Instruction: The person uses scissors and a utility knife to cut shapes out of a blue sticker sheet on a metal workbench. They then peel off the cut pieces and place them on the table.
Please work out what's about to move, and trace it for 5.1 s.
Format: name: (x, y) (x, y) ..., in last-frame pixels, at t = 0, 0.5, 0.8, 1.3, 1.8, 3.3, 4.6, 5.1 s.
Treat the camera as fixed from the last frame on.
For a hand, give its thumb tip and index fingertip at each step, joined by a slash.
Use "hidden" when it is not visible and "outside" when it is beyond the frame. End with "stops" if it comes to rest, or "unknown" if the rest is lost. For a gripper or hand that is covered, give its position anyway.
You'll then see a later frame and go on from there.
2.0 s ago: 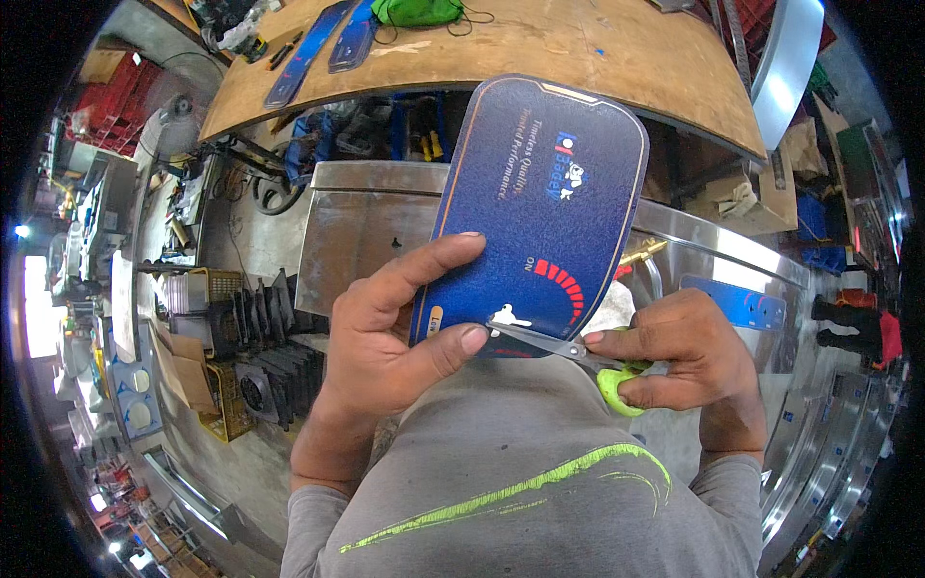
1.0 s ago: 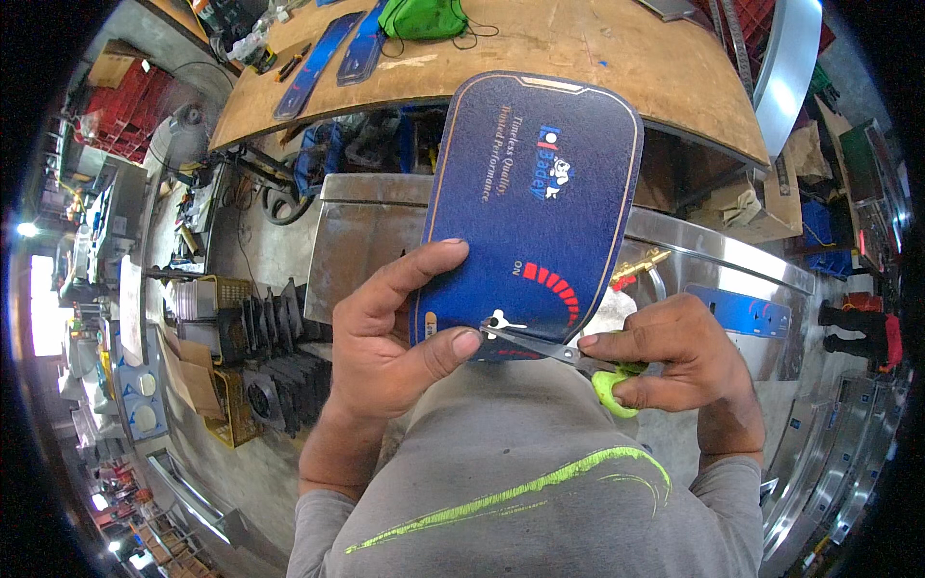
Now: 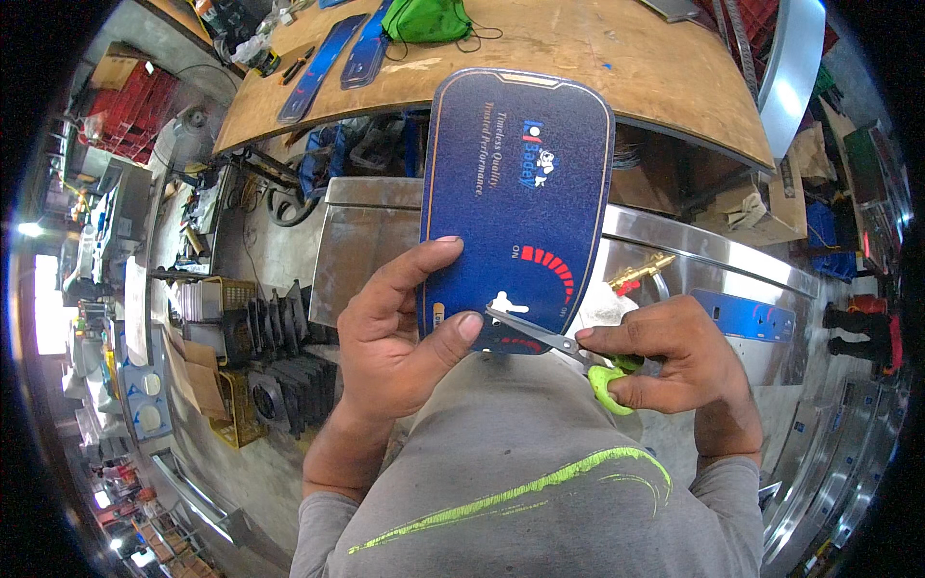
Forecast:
left hand: (475, 324)/(447, 241) (473, 325)/(442, 240) (458, 313)/(417, 236) (444, 298)/(395, 236) (384, 243)/(364, 222) (413, 313)/(396, 279) (439, 283)/(428, 238) (435, 282)/(427, 239)
right hand: (609, 399)/(584, 339) (606, 396)/(583, 340) (593, 392)/(566, 338) (585, 393)/(559, 333) (604, 324)/(598, 289) (581, 314)/(587, 294) (528, 294)/(530, 268) (528, 298)/(529, 270)

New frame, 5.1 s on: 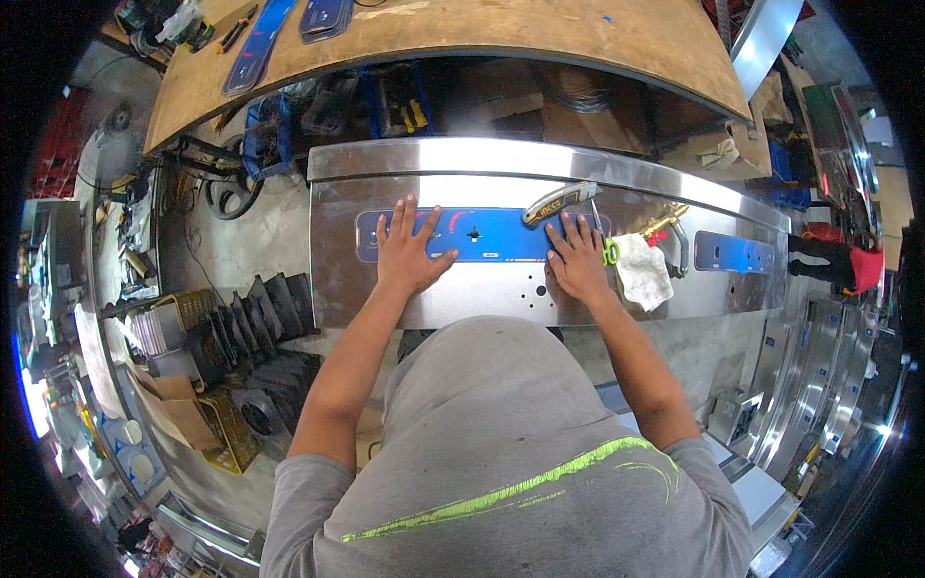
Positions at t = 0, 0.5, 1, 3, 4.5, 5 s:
right hand: (552, 255)/(549, 226) (552, 252)/(549, 225) (548, 253)/(547, 228) (482, 265)/(479, 238) stops

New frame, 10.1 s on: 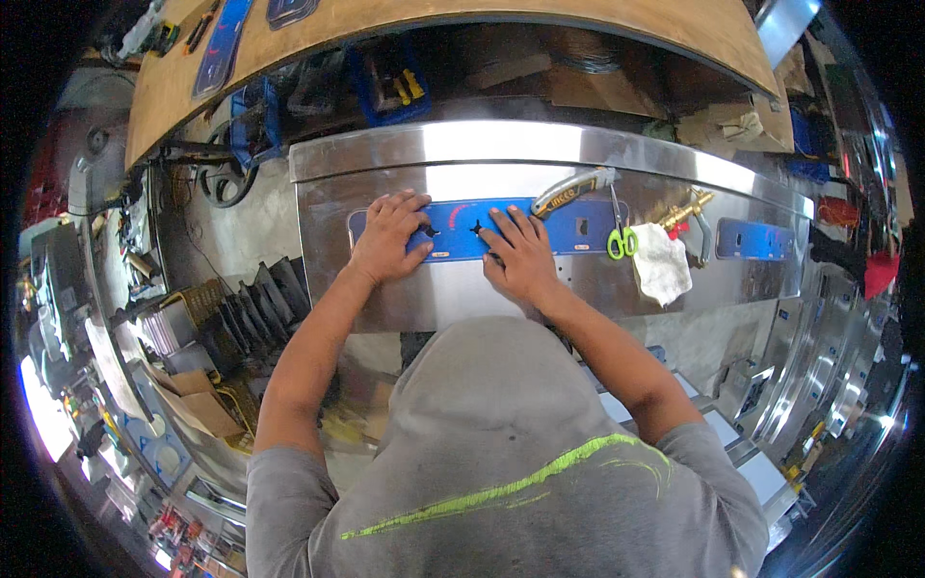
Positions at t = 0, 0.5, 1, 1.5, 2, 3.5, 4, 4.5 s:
left hand: (428, 247)/(425, 225) (437, 264)/(434, 235) (404, 253)/(380, 212) (397, 275)/(374, 235) (379, 269)/(368, 237) (426, 242)/(413, 193) (429, 240)/(424, 191) (431, 243)/(429, 190)
right hand: (486, 258)/(479, 235) (460, 265)/(464, 248) (457, 269)/(460, 239) (453, 265)/(459, 232) (454, 269)/(458, 239) (621, 247)/(632, 225) (635, 262)/(636, 233) (509, 209)/(483, 205)

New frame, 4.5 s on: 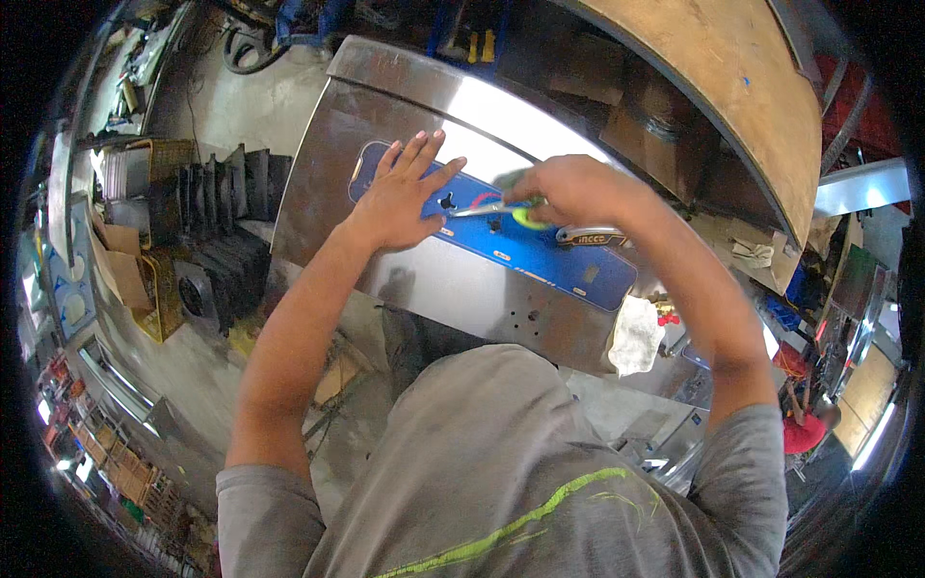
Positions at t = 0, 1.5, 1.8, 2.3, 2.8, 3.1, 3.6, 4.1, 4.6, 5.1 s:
right hand: (538, 222)/(513, 203) (520, 164)/(486, 169) (524, 170)/(492, 171) (504, 181)/(508, 179) (518, 171)/(498, 173) (521, 179)/(502, 176) (524, 183)/(494, 177) (521, 180)/(495, 175) stops

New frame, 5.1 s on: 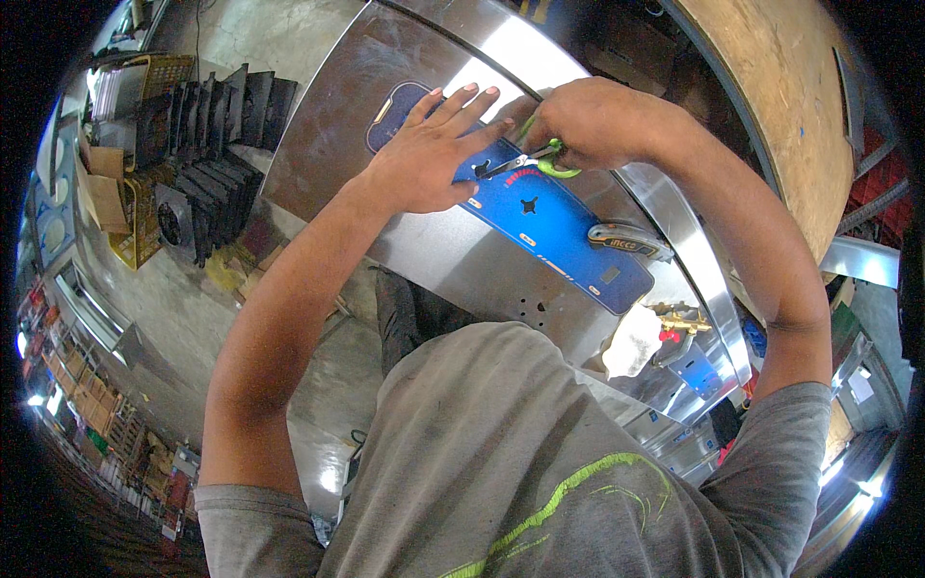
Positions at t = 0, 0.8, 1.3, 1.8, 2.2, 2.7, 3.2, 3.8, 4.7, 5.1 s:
right hand: (570, 159)/(535, 148) (563, 162)/(532, 151) (565, 160)/(535, 146) (559, 158)/(529, 148) (560, 157)/(528, 148) (555, 158)/(527, 147) (555, 161)/(523, 150) (556, 160)/(529, 150) (553, 166)/(524, 154) (557, 156)/(520, 149)

